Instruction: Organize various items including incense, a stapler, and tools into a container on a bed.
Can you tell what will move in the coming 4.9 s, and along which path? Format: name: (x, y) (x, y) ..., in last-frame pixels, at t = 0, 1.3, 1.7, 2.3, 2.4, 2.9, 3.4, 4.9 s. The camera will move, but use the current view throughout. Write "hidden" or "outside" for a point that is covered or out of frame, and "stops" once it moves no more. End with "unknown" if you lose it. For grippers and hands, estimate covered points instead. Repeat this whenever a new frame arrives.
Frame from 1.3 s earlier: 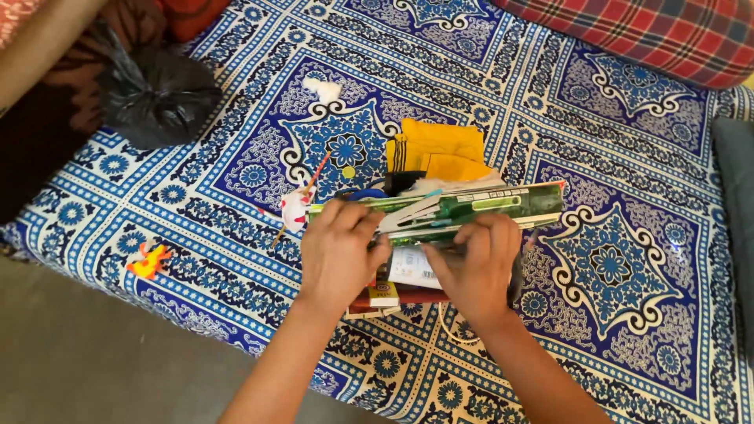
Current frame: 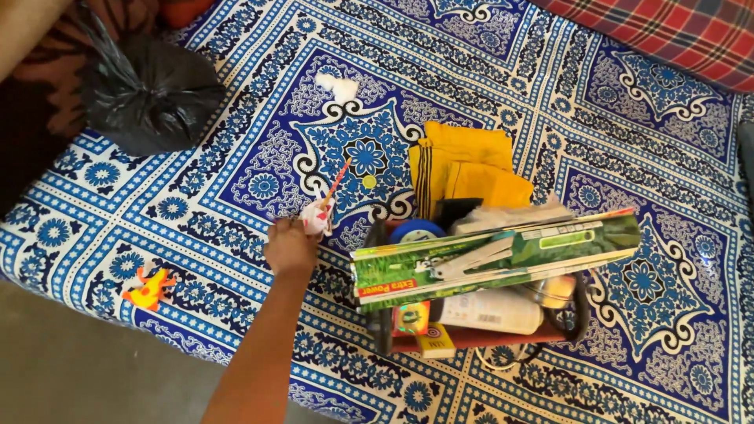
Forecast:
white cloth with pink spots: (315, 218) hidden hidden outside outside (199, 343) (211, 333) outside
long orange-red pencil-like stick: (324, 204) (498, 317) (509, 309) (506, 317) (505, 316) (521, 303) stops
small orange and yellow toy animal: (150, 290) (150, 290) (150, 290) (150, 290) (150, 290) (150, 290) (197, 280) (441, 291)

